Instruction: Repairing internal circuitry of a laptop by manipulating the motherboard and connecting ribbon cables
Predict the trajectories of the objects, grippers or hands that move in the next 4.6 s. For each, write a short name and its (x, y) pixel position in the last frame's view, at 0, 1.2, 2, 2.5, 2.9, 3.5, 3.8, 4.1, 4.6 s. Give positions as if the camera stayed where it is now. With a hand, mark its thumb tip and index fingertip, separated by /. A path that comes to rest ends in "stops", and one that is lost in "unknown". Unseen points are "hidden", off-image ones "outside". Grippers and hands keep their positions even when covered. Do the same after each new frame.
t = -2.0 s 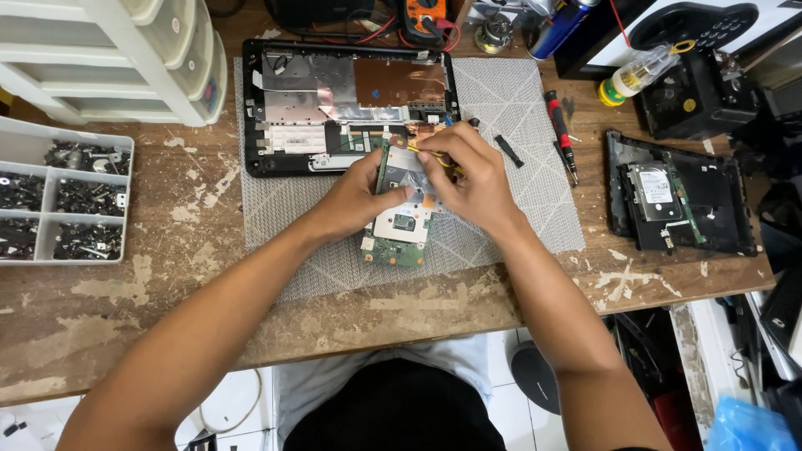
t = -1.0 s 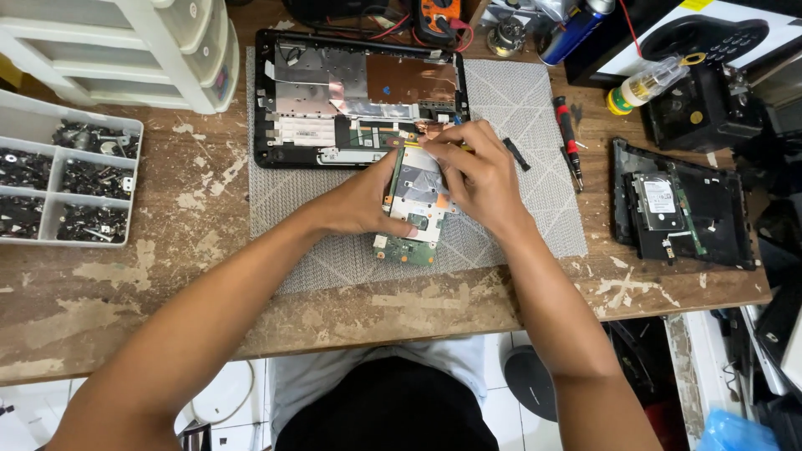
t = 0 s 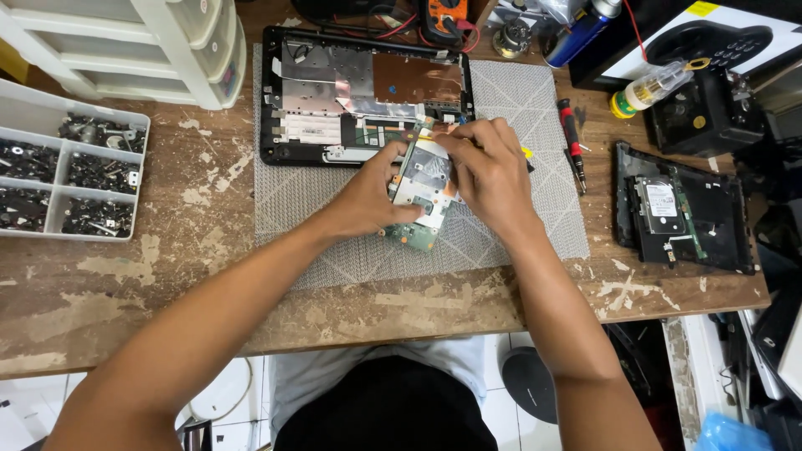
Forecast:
green motherboard with metal plate: (424, 188) (425, 169) (432, 173) (428, 173) (429, 174) (405, 140) (393, 120) stops
small yellow-handled brush: (476, 145) (434, 178) (441, 174) (436, 180) (442, 185) (467, 160) (461, 168) (445, 171) (453, 174)
left hand: (420, 213)/(422, 163) (416, 199)/(406, 137) (423, 199)/(412, 133) (426, 196)/(412, 135) (425, 200)/(409, 134) (399, 147)/(380, 124) (387, 152)/(380, 147) (381, 139)/(383, 148) (376, 142)/(381, 151)
right hand: (457, 143)/(439, 146) (441, 179)/(419, 178) (441, 170)/(425, 170) (435, 177)/(425, 181) (432, 183)/(420, 182) (453, 148)/(445, 140) (443, 159)/(438, 158) (431, 165)/(428, 168) (435, 169)/(434, 169)

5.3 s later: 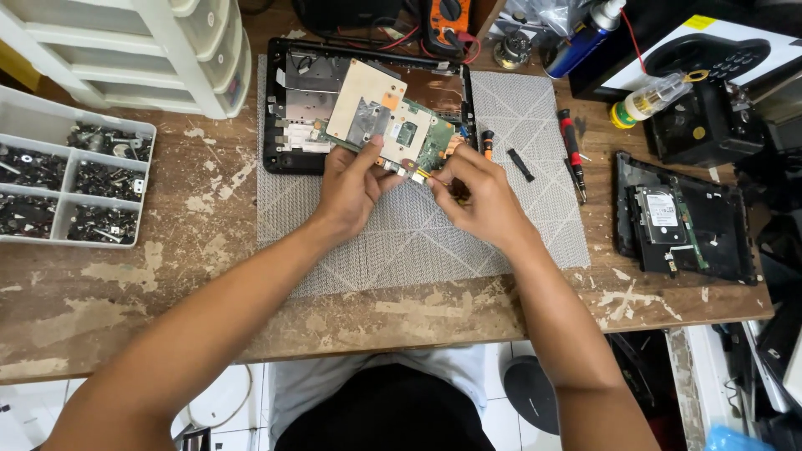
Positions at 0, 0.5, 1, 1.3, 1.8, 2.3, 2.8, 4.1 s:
green motherboard with metal plate: (385, 121) (385, 122) (367, 126) (360, 131) (355, 128) (354, 122) (357, 126) (368, 121)
small yellow-handled brush: (449, 187) (452, 170) (429, 195) (428, 192) (419, 195) (435, 201) (431, 187) (435, 192)
left hand: (374, 145)/(380, 152) (383, 167)/(380, 160) (385, 167)/(375, 156) (387, 168)/(380, 149) (382, 166)/(376, 143) (378, 170)/(372, 146) (383, 169)/(377, 147) (379, 156)/(374, 154)
right hand: (430, 181)/(438, 186) (446, 164)/(449, 168) (421, 170)/(425, 179) (420, 173)/(423, 182) (418, 174)/(420, 181) (433, 175)/(431, 177) (423, 169)/(424, 174) (430, 170)/(428, 172)

